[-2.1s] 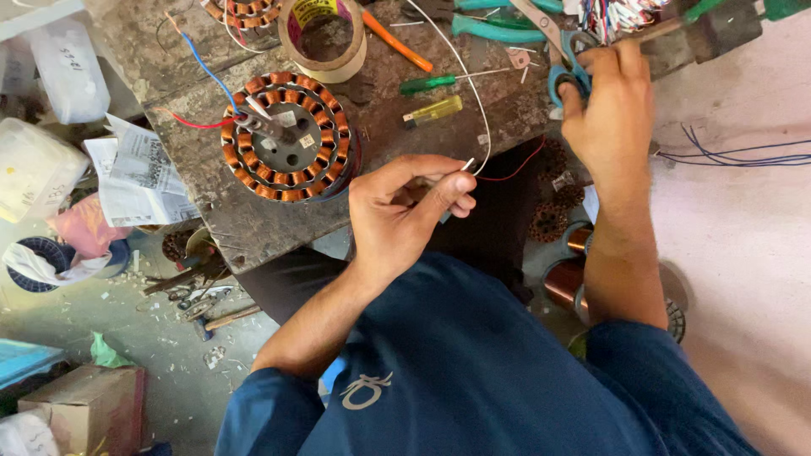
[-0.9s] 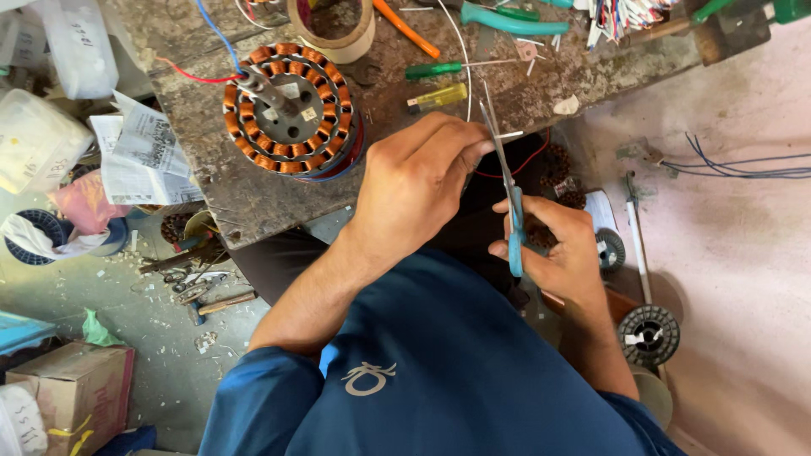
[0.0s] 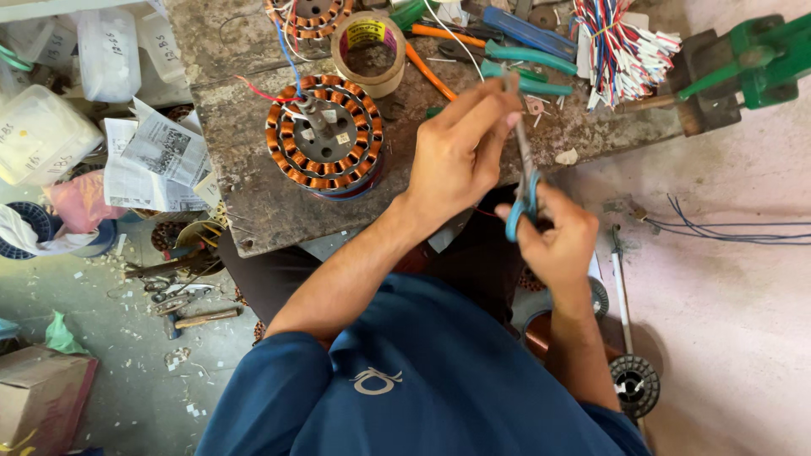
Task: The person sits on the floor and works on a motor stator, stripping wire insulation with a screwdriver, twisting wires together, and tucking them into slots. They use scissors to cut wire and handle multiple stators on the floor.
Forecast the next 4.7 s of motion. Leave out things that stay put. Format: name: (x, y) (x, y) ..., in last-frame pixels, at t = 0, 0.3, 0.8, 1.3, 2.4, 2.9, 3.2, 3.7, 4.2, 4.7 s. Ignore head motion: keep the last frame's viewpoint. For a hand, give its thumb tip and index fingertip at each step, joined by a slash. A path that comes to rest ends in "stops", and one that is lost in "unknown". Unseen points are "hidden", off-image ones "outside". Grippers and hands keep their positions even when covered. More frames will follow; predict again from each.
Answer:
blue-handled scissors: (526, 171) (580, 98) (559, 88) stops
long white sleeving tube: (464, 51) (474, 93) stops
short white sleeve piece: (476, 192) (450, 210) (414, 236) (383, 235) (357, 160) (357, 163) (353, 165) (349, 168) (357, 168) (360, 166)
left hand: (518, 108)/(520, 102) (513, 142)/(518, 126) (418, 245)/(399, 215) (369, 241)/(355, 210) (351, 176)/(337, 166) (351, 175)/(338, 167) (353, 177)/(339, 168) (355, 181)/(337, 164) (358, 176)/(345, 166) (362, 174)/(351, 162)
right hand: (506, 206)/(522, 191) (579, 129)/(596, 118) (428, 241)/(424, 225) (393, 232)/(389, 224) (370, 153)/(359, 147) (369, 156)/(359, 151) (366, 161)/(355, 154) (358, 164)/(352, 159) (363, 168)/(361, 159) (369, 162)/(363, 157)

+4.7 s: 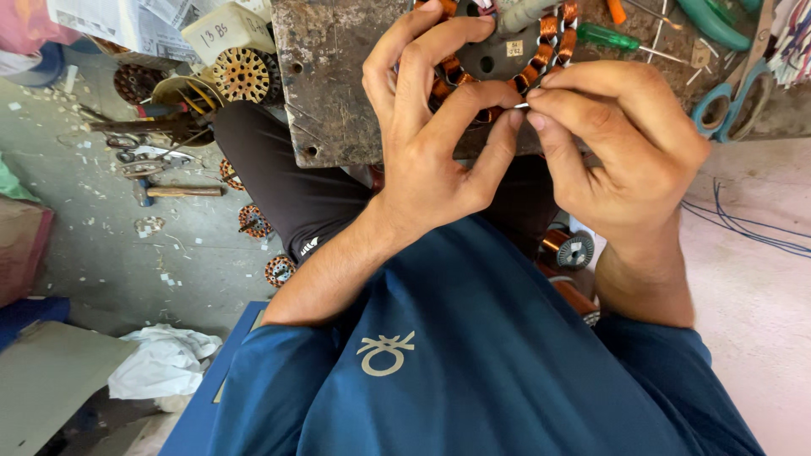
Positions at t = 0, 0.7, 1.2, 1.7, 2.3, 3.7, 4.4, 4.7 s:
green screwdriver: (626, 43) (626, 43) (626, 43) (626, 43) (607, 48) (629, 142) (704, 190) (692, 181)
copper-wound stator with lead wires: (497, 43) (498, 45) (496, 28) (502, 24) (496, 29) (478, 54) (483, 48) (486, 34)
left hand: (511, 115)/(510, 97) (512, 112)/(515, 97) (513, 110)/(510, 102) (512, 113)/(521, 102) (519, 121)/(519, 105) (498, 140)/(495, 121) (495, 131)/(507, 119) (508, 124)/(513, 119)
right hand: (536, 103)/(542, 98) (542, 111)/(570, 88) (535, 119)/(549, 92) (539, 119)/(537, 103) (625, 59)/(626, 42) (576, 132)/(658, 123) (651, 155)/(761, 163) (645, 151)/(747, 162)

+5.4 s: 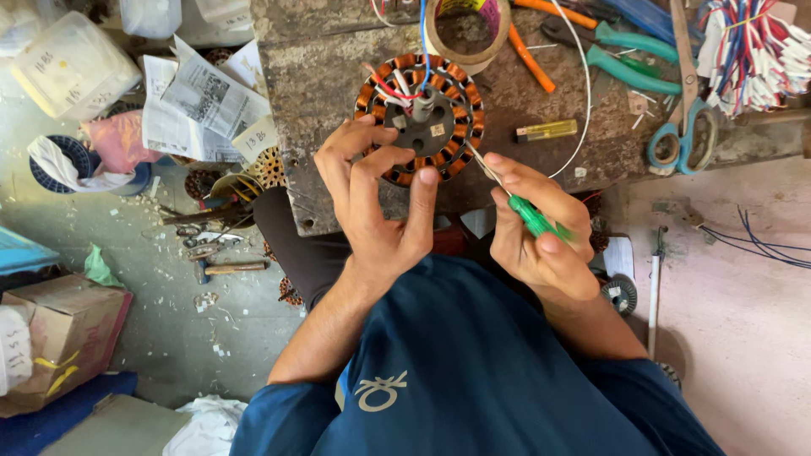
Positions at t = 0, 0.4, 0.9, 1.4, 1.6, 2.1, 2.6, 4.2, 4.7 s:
green screwdriver: (522, 209) (512, 190) (618, 239) (652, 207) (638, 202) (527, 259) (267, 205) hidden hidden
copper-wound stator with lead wires: (419, 119) (431, 116) (442, 117) (320, 80) (267, 71) (444, 218) (356, 227) (312, 349) (312, 349)
copper-wound stator with lead wires: hidden hidden hidden hidden hidden (254, 386) (254, 386) (254, 386) (175, 307)
left hand: (433, 166)/(406, 152) (422, 164)/(400, 154) (429, 151)/(403, 133) (214, 97)/(255, 42) (134, 112)/(173, 37) (121, 417)/(239, 330) (208, 356)/(170, 339) (270, 307)/(260, 316) (265, 301)/(255, 306)
right hand: (496, 191)/(550, 225) (492, 162)/(544, 198) (585, 150)/(599, 147) (612, 191)/(724, 217) (603, 203)/(708, 201) (499, 238)/(566, 233) (320, 231)/(303, 221) unknown

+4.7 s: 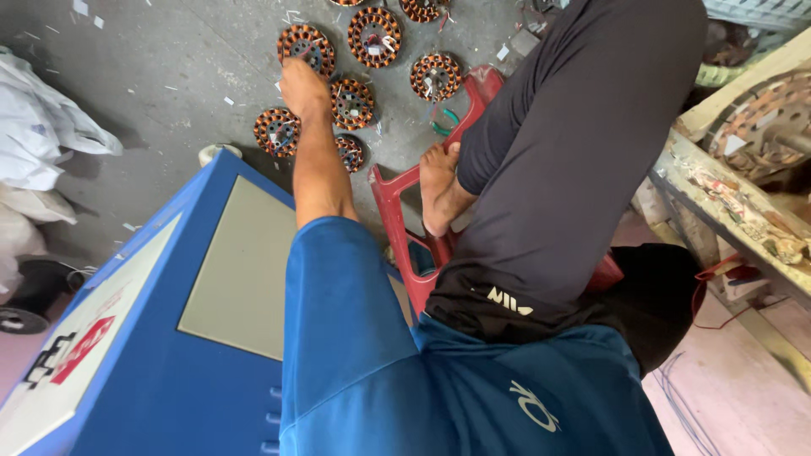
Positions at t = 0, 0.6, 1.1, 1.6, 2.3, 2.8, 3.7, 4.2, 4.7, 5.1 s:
copper-wound stator with lead wires: (305, 53) hidden hidden hidden outside hidden outside outside outside outside
left hand: (312, 67)/(293, 61) (275, 167)/(274, 169) unknown

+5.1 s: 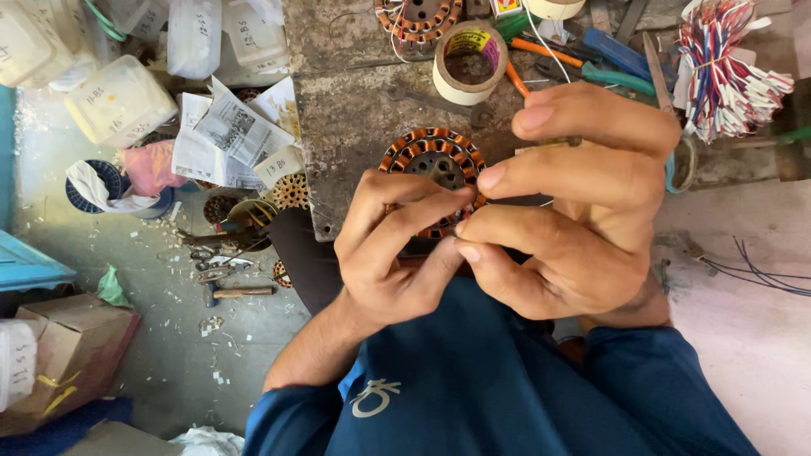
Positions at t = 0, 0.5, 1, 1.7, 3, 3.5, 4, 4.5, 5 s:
copper-wound stator with lead wires: (432, 177) (435, 179) (433, 187) (411, 191) (414, 182) stops
left hand: (472, 230)/(461, 201) (408, 207)/(367, 180) (404, 202)/(406, 185) (390, 201)/(375, 192) (397, 221)/(407, 204) (415, 229)/(424, 205) (411, 225)/(424, 198) (418, 229)/(427, 207) (430, 229)/(434, 210)
right hand: (448, 236)/(467, 215) (494, 175)/(506, 150) (473, 223)/(480, 180) (436, 241)/(448, 197) (439, 217)/(442, 208) (439, 216)/(441, 203) (443, 215)/(446, 206) (446, 218)/(448, 207) (451, 222)/(456, 205)

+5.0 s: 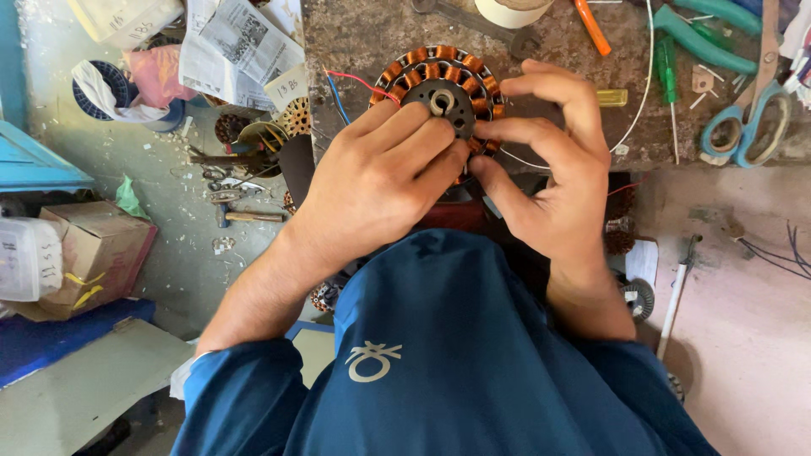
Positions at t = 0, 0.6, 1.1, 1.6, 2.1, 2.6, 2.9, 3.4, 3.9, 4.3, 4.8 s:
copper-wound stator with lead wires: (437, 109) (437, 111) (438, 107) (438, 110) (435, 106) (436, 106) (435, 104) (431, 110) (431, 110) (433, 110) (432, 126)
left hand: (447, 172)/(455, 149) (445, 174)/(452, 150) (431, 164)/(451, 144) (407, 172)/(410, 160) (409, 157)/(426, 137) (423, 161)/(427, 143) (420, 164)/(431, 151) (412, 193)/(413, 170) (403, 179)/(407, 165) (410, 185)/(415, 170) (444, 150)/(438, 143)
right hand: (475, 166)/(485, 145) (465, 156)/(472, 135) (470, 156)/(482, 147) (457, 156)/(460, 147) (460, 156)/(459, 146) (456, 157)/(458, 145) (456, 161)/(455, 145) (450, 189)/(452, 176) (442, 173)/(448, 165) (447, 181)/(454, 171) (472, 164)/(497, 127)

